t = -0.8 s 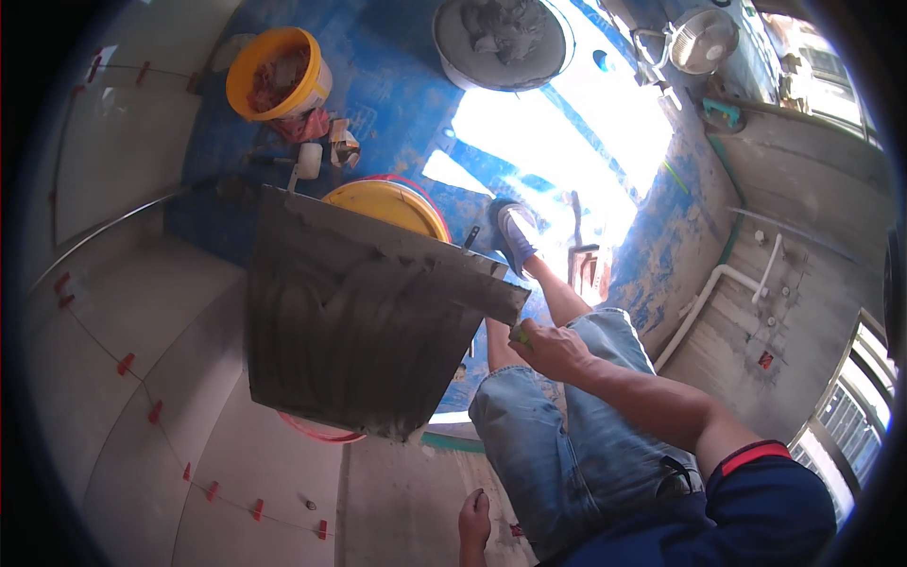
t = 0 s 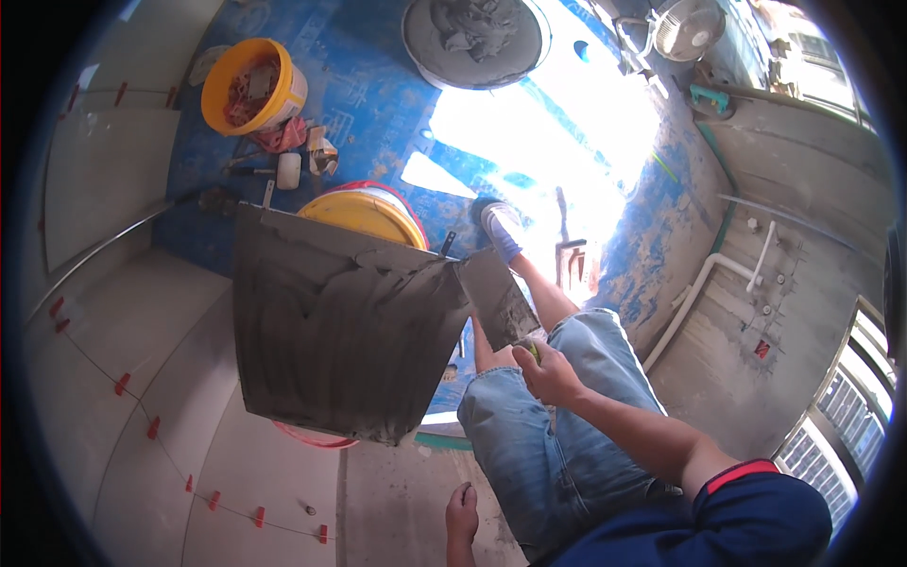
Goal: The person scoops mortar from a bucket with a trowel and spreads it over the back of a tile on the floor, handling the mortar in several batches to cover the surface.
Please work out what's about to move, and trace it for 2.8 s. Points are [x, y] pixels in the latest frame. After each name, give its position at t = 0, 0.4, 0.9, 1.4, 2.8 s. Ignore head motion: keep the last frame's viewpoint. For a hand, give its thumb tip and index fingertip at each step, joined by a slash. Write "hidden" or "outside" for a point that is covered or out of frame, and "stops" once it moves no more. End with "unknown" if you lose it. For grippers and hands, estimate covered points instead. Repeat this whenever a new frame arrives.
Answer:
metal trowel with green handle: [500, 302] [509, 290] [610, 120] [509, 36] hidden
left hand: [471, 489]/[469, 484] [476, 485]/[473, 479] [488, 468]/[486, 460] [526, 446]/[528, 443] [495, 315]/[488, 274]
right hand: [516, 350]/[529, 355] [518, 331]/[524, 336] [634, 171]/[634, 180] [550, 72]/[545, 54] [233, 214]/[230, 194]

